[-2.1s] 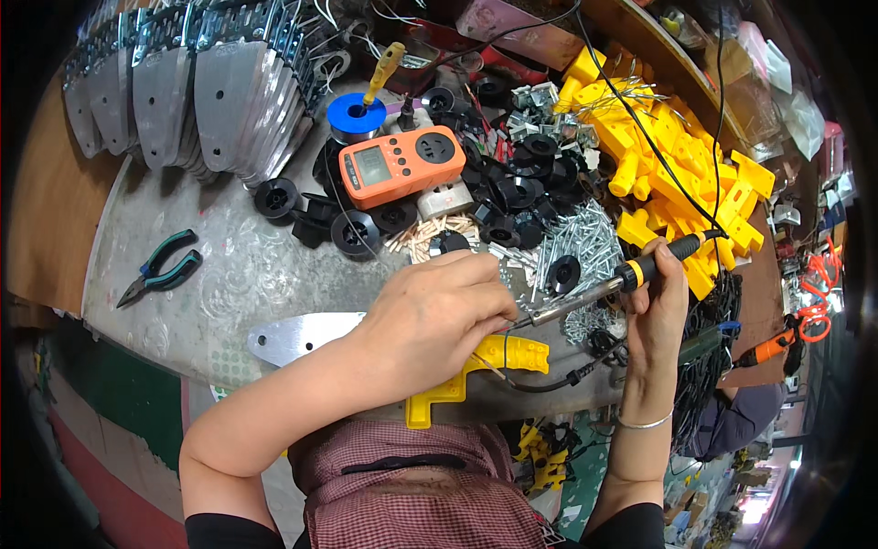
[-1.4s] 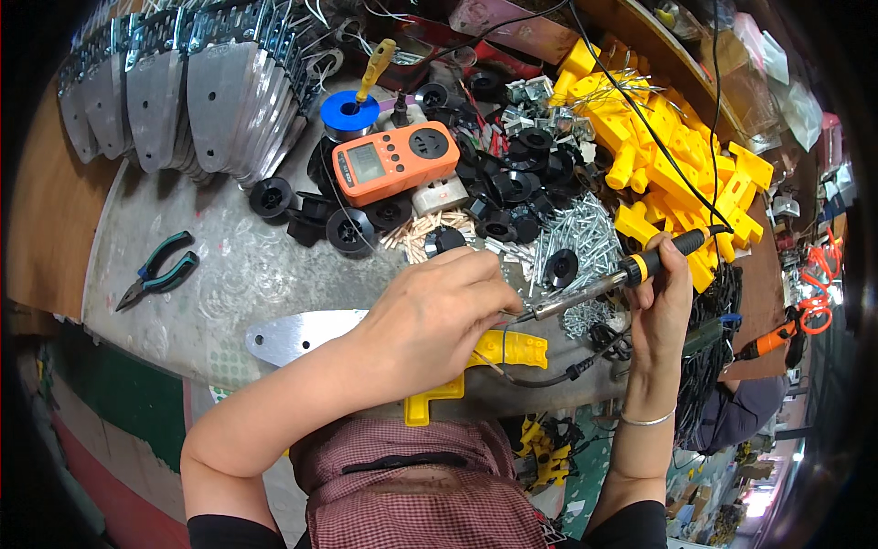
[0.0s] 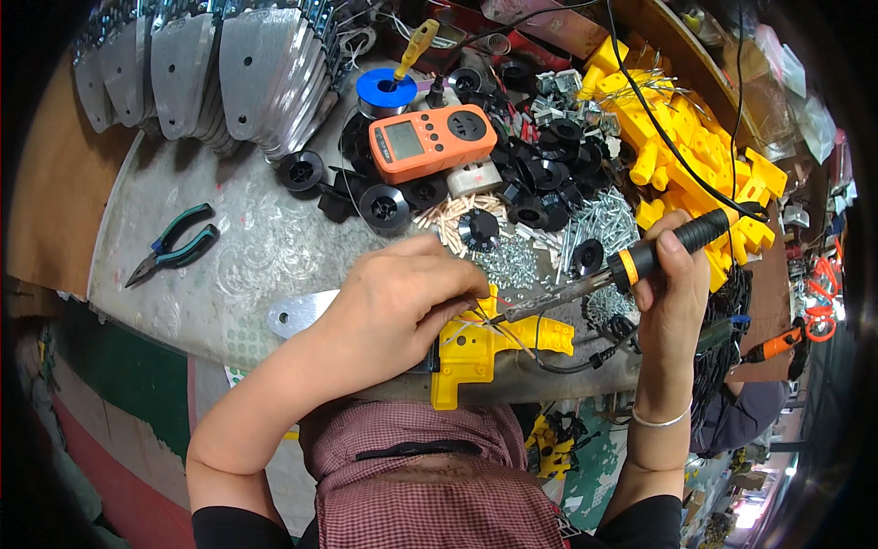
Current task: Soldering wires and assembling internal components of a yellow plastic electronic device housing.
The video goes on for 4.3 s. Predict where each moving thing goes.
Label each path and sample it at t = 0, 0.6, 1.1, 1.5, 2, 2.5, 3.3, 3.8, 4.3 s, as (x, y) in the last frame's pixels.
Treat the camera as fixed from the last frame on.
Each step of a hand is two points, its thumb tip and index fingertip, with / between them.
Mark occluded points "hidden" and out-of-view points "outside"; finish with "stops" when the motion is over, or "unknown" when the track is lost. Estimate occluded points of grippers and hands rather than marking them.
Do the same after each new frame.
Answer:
black and yellow soldering iron: (626, 266) (625, 263) (640, 280) (648, 316) (642, 308) (643, 313) (690, 277) (548, 58) (524, 68)
black power cord: (598, 360) (598, 360) (598, 360) (598, 360) (598, 360) (598, 360) (598, 360) (598, 360) (558, 370)
thin solder wire: (354, 203) (353, 197) (355, 172) (385, 206) (385, 205) (381, 201) hidden hidden (260, 253)
left hand: (460, 305)/(473, 291) (464, 308)/(478, 293) (445, 313)/(471, 298) (462, 347)/(487, 329) (466, 327)/(485, 313) (466, 330)/(487, 316) (275, 243)/(280, 227) (288, 259)/(290, 253) (408, 331)/(400, 288)
right hand: (666, 227)/(649, 235) (663, 228)/(646, 233) (692, 240)/(672, 246) (696, 287)/(679, 288) (684, 283)/(669, 281) (684, 288)/(670, 288) (741, 254)/(721, 250) (530, 69)/(538, 46) (534, 368)/(545, 342)

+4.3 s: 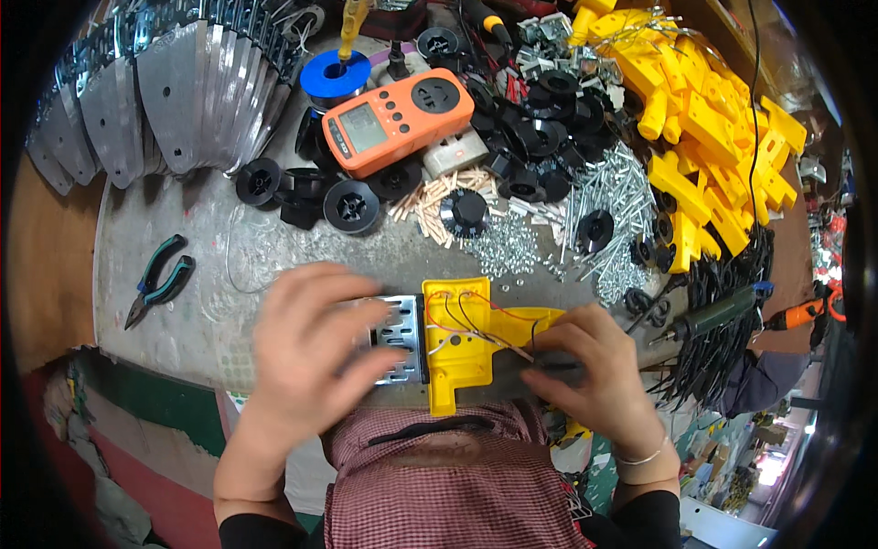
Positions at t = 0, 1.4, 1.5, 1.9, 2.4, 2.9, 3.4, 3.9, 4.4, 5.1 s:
yellow housing with metal heating plate: (442, 339) (461, 364) (461, 365) (453, 356) (457, 363) (465, 367) (454, 348) (457, 342) (452, 343) (456, 350)
black power cord: (562, 365) (624, 347) (625, 344) (623, 345) (620, 343) (619, 346) (624, 345) (585, 328) stops
left hand: (389, 346)/(371, 306) (461, 350)/(473, 333) (461, 352)/(472, 338) (462, 349)/(464, 333) (467, 348)/(473, 330) (466, 351)/(469, 339) (469, 351)/(469, 332) (443, 320)/(438, 317) (444, 308)/(439, 307) (447, 310)/(441, 307)
right hand: (535, 365)/(545, 339) (508, 343)/(515, 359) (505, 342)/(512, 356) (498, 340)/(507, 343) (502, 327)/(508, 344) (493, 337)/(501, 357) (493, 346)/(493, 336) (526, 222)/(529, 217) (536, 240)/(537, 235) (496, 288)/(488, 277)

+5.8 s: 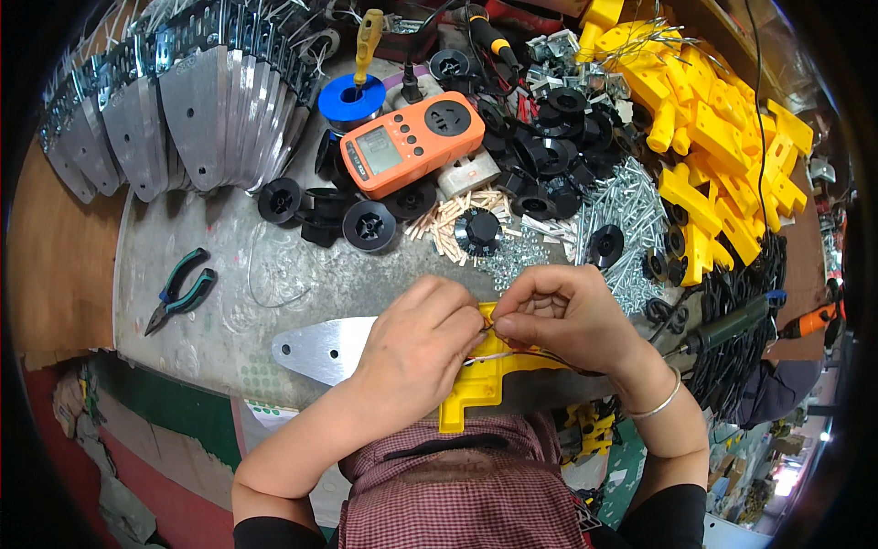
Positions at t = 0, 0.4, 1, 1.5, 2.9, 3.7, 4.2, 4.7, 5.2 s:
yellow housing with metal heating plate: (469, 371) (470, 370) (474, 376) (477, 357) (409, 360) (409, 358) (403, 358) (414, 356) (413, 356)
left hand: (472, 340)/(470, 331) (472, 347)/(470, 339) (453, 351)/(454, 340) (455, 352)/(457, 338) (540, 350)/(535, 304) (517, 335)/(521, 317) (512, 330)/(523, 318) (514, 332)/(528, 320) unknown
right hand: (496, 323)/(496, 317) (502, 339)/(499, 324) (477, 347)/(476, 332) (527, 305)/(530, 298) (560, 322)/(567, 311) (576, 314)/(575, 299) (574, 314)/(574, 301) (575, 313)/(573, 301) (584, 312)/(578, 294)

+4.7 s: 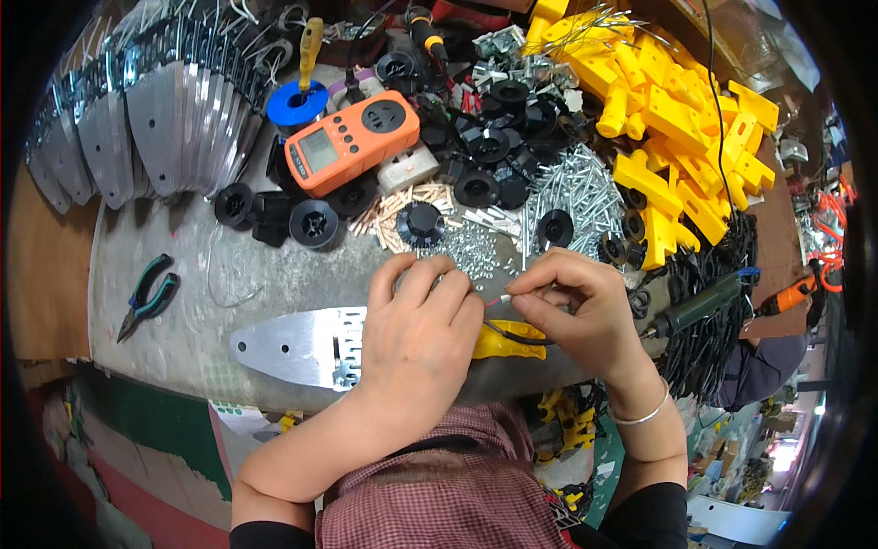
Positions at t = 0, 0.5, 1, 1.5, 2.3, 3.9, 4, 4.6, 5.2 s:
yellow housing with metal heating plate: (355, 346) (354, 346) (353, 345) (355, 346) (358, 346) (413, 326) stops
small white insulating sleeve: (505, 298) (515, 293) (497, 303) (525, 287) (496, 301) hidden hidden hidden hidden
right hand: (520, 297)/(517, 285) (528, 296)/(522, 278) (515, 302)/(511, 290) (533, 291)/(529, 275) (506, 307)/(505, 292) (595, 215)/(593, 206) (612, 156)/(605, 146) outside outside

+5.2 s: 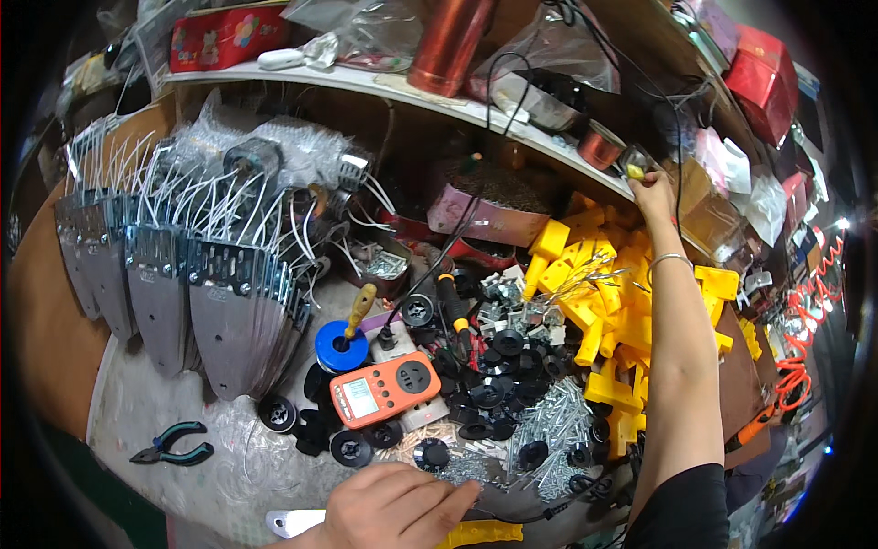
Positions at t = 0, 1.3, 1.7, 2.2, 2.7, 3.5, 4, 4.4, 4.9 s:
green bitten fruit: (635, 173) (463, 452) (474, 469) (478, 485) hidden hidden (511, 526) (504, 481) (630, 184)
left hand: (452, 513)/(477, 490) (459, 475)/(459, 424) (465, 486)/(469, 445) (467, 501)/(470, 463) outside outside outside/(475, 507) (466, 494)/(477, 452) (434, 472)/(454, 454)
right hand: (627, 178)/(644, 177) (466, 469)/(475, 418) (468, 485)/(476, 445) (469, 499)/(483, 461) outside outside outside/(509, 513) (493, 497)/(512, 451) (629, 191)/(643, 187)

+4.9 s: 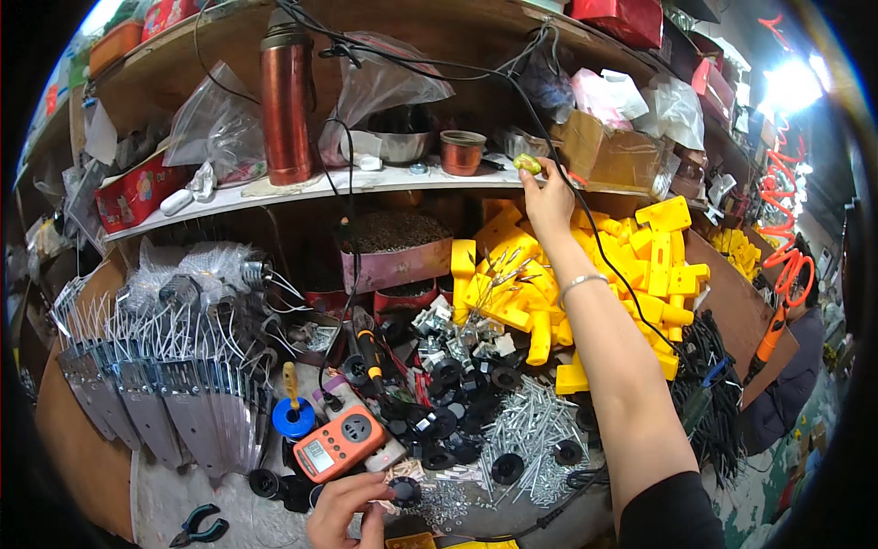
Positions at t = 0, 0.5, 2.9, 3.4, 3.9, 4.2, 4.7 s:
right hand: (521, 173)/(536, 162) (510, 172)/(537, 158) (502, 417)/(491, 400) (459, 325)/(449, 326) (495, 346)/(487, 321) (499, 357)/(487, 337) (505, 374)/(495, 338)

